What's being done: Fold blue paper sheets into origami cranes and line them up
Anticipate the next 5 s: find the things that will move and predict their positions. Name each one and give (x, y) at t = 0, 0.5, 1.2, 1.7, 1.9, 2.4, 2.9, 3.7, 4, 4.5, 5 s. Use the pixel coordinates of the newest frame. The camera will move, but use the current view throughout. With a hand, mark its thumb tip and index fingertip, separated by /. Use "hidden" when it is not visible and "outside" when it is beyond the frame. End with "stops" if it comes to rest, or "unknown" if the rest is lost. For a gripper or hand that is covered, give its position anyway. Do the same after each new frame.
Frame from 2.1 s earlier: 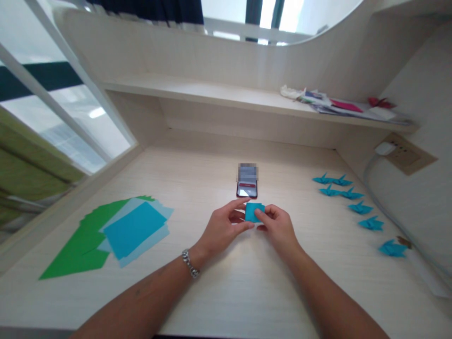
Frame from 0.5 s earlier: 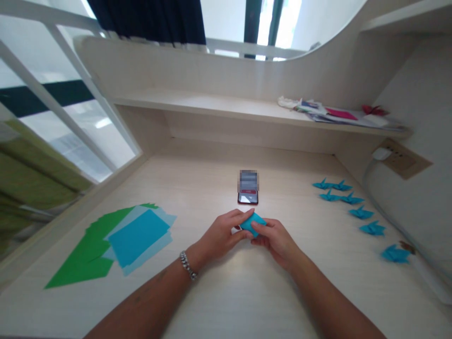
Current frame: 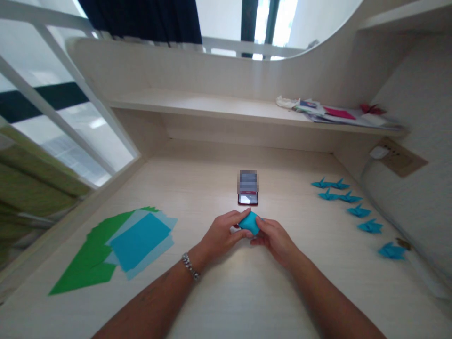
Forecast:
left hand: (252, 234)/(253, 211) (253, 233)/(256, 222) (249, 222)/(253, 220) (249, 222)/(252, 220) (247, 219)/(251, 219) (247, 210)/(251, 210) (251, 217)/(251, 207) (249, 216)/(251, 214) (250, 219)/(251, 213) stops
right hand: (257, 217)/(245, 225) (260, 216)/(249, 222) (254, 228)/(251, 221) (254, 227)/(251, 223) (254, 226)/(251, 221) (254, 221)/(251, 216) (254, 217)/(253, 216) (251, 222)/(250, 222) (251, 221)/(249, 220) (249, 224)/(248, 220) (252, 220)/(249, 219)

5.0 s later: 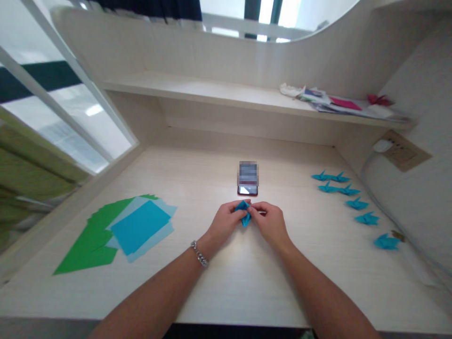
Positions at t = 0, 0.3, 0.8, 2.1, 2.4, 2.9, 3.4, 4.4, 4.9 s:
left hand: (249, 212)/(252, 202) (249, 215)/(252, 205) (249, 216)/(254, 211) (253, 217)/(255, 220) (253, 219)/(254, 221) (249, 210)/(252, 209) (248, 208)/(249, 198) (251, 211)/(253, 197) (245, 203)/(252, 196)
right hand: (250, 209)/(247, 208) (249, 211)/(246, 209) (248, 212)/(245, 207) (251, 207)/(249, 206) (253, 206)/(250, 206) (250, 207)/(248, 205) (250, 210)/(249, 207) (250, 208)/(249, 202) (255, 205)/(253, 197)

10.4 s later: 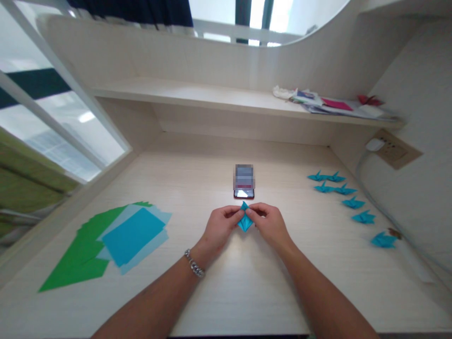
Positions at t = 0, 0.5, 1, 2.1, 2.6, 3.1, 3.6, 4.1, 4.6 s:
partly folded blue origami paper: (244, 218) (244, 217) (248, 225) (250, 227) (245, 216) (243, 218) (243, 218) (244, 217) (246, 214)
left hand: (247, 213)/(249, 209) (245, 209)/(247, 210) (250, 215)/(250, 219) (253, 219)/(253, 222) (246, 211)/(246, 208) (247, 213)/(245, 213) (246, 212)/(246, 213) (246, 211)/(247, 210) (248, 216)/(244, 205)

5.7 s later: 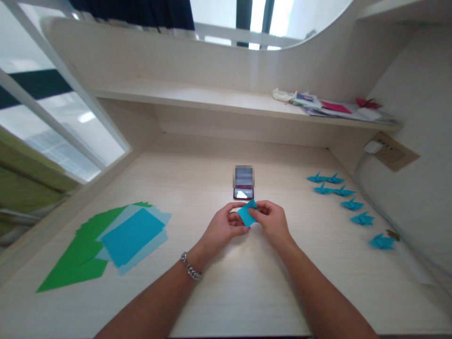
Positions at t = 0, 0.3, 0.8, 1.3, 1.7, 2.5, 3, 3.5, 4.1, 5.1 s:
left hand: (252, 229)/(248, 206) (244, 216)/(243, 212) (241, 216)/(241, 214) (248, 218)/(243, 208) (245, 213)/(243, 204) (247, 219)/(245, 220) (245, 214)/(244, 214) (244, 213)/(244, 210) (244, 212)/(243, 207) (241, 211)/(242, 202)

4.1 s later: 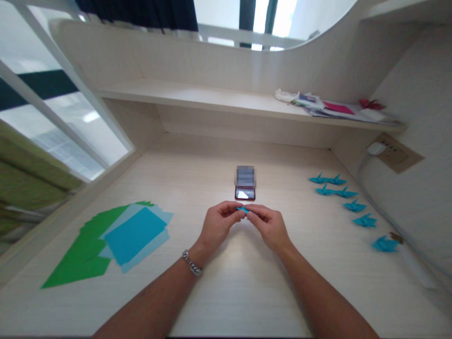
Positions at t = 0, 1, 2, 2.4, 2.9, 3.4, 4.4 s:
partly folded blue origami paper: (244, 210) (244, 209) (243, 209) (240, 216) stops
right hand: (249, 215)/(244, 208) (253, 208)/(251, 201) (254, 209)/(250, 204) (249, 213)/(245, 207) (249, 214)/(244, 211) (248, 217)/(247, 217) (250, 211)/(245, 210)

